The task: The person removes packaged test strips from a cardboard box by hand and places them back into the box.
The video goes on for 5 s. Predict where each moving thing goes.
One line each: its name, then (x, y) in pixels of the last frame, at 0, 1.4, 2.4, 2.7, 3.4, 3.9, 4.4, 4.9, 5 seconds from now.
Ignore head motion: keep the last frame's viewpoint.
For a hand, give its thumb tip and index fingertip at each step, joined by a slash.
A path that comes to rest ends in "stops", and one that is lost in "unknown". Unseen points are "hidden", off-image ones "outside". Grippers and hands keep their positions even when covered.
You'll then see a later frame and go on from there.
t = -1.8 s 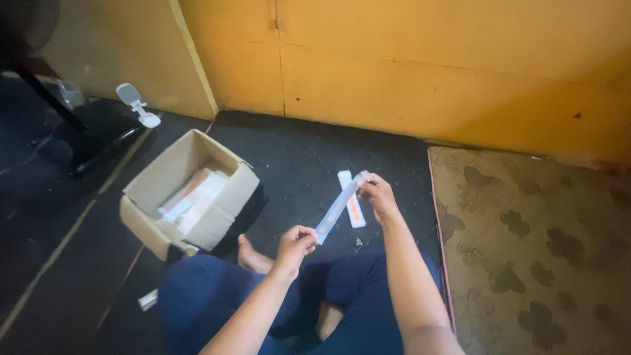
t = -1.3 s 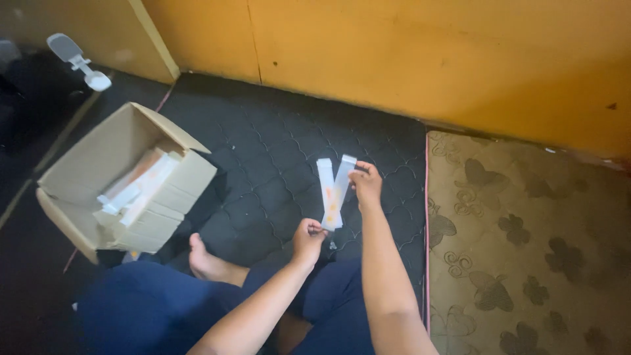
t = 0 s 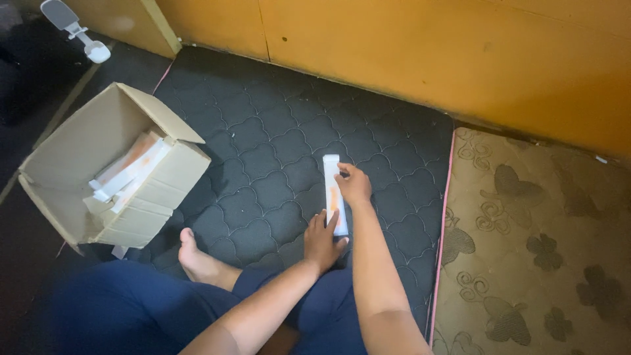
left hand: (346, 240)/(337, 212) (340, 234)/(325, 202) (342, 225)/(321, 199) (343, 226)/(326, 202) (336, 222)/(327, 202) (330, 219)/(325, 200) (335, 223)/(326, 201) stops
right hand: (337, 177)/(338, 167) (347, 168)/(354, 167) (354, 161)/(358, 158) (354, 161)/(358, 159) (354, 162)/(359, 160) (344, 170)/(358, 160) stops

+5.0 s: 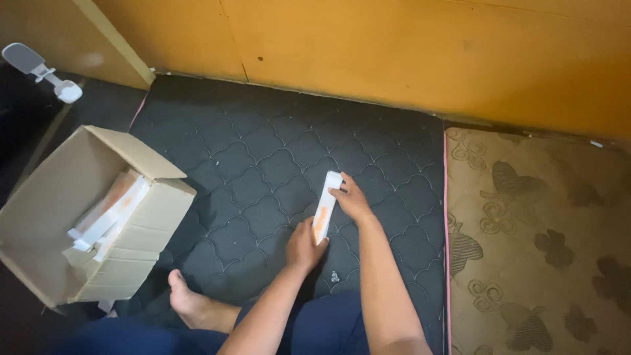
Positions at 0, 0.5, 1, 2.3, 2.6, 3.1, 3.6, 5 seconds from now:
left hand: (326, 241)/(314, 219) (326, 240)/(315, 218) (331, 241)/(311, 216) (135, 333)/(105, 293) (72, 309)/(38, 290) (51, 271)/(59, 251) (96, 225)/(75, 216) (130, 257)/(129, 251)
right hand: (328, 190)/(342, 176) (328, 191)/(342, 175) (327, 192)/(342, 172) (262, 266)/(260, 234) (232, 299)/(216, 279) (162, 280)/(145, 258) (69, 237)/(43, 235) (164, 221)/(156, 219)

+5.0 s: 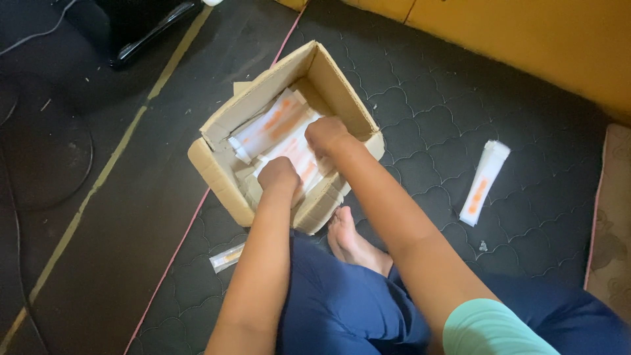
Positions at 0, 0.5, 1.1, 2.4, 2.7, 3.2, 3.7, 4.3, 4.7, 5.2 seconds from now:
clear plastic sleeve with orange print: hidden hidden hidden (311, 140) (345, 160) (470, 216) (479, 209) (469, 192) (476, 184) (472, 192)
left hand: (294, 183)/(290, 177) (292, 183)/(291, 178) (293, 183)/(293, 178) (296, 147)/(294, 146) (306, 146)/(308, 142) (402, 198)/(405, 188) (423, 209)/(410, 189) (419, 198)/(407, 183) (432, 208)/(422, 197) (462, 245)/(460, 223)
right hand: (323, 155)/(316, 151) (331, 177)/(323, 172) (331, 174)/(323, 167) (334, 136)/(326, 136) (393, 189)/(383, 195) (547, 236)/(540, 248) (548, 209)/(566, 208) (537, 199)/(539, 180) (506, 187)/(507, 174) (492, 170)/(493, 163)

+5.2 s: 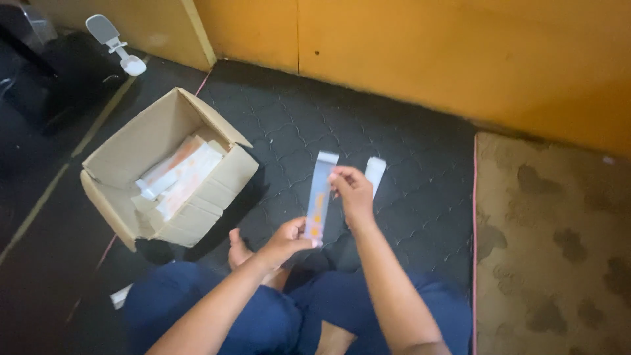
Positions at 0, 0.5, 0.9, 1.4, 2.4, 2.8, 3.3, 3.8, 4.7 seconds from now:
clear plastic sleeve with orange print: (320, 197) (303, 211) (302, 210) (306, 210) (325, 208) (315, 197) (306, 189) (310, 193) (318, 197)
left hand: (318, 244)/(321, 226) (300, 198)/(313, 203) (298, 201)/(309, 205) (303, 208)/(314, 211) (324, 246)/(331, 244) (317, 235)/(326, 235) (307, 233)/(315, 229) (309, 236)/(317, 233) (312, 240)/(324, 236)
right hand: (330, 176)/(333, 171) (313, 194)/(314, 191) (315, 195)/(315, 193) (320, 191)/(320, 189) (339, 180)/(338, 178) (310, 202)/(312, 185) (301, 226)/(299, 199) (304, 216)/(304, 191) (317, 197)/(326, 172)

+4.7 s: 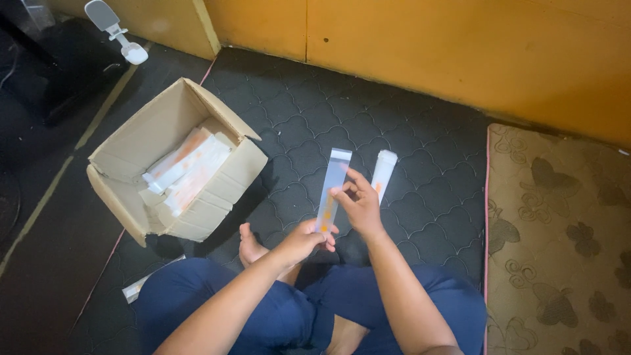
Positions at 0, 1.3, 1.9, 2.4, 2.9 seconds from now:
clear plastic sleeve with orange print: (332, 192) (337, 201) (346, 190) (319, 192) (312, 205)
left hand: (325, 236)/(337, 232) (331, 241)/(341, 235) (320, 216)/(321, 212) (286, 190)/(287, 185) (288, 205)/(292, 182)
right hand: (331, 192)/(341, 167) (343, 184)/(342, 182) (370, 176)/(372, 174) (354, 203)/(357, 199) (353, 214)/(355, 208)

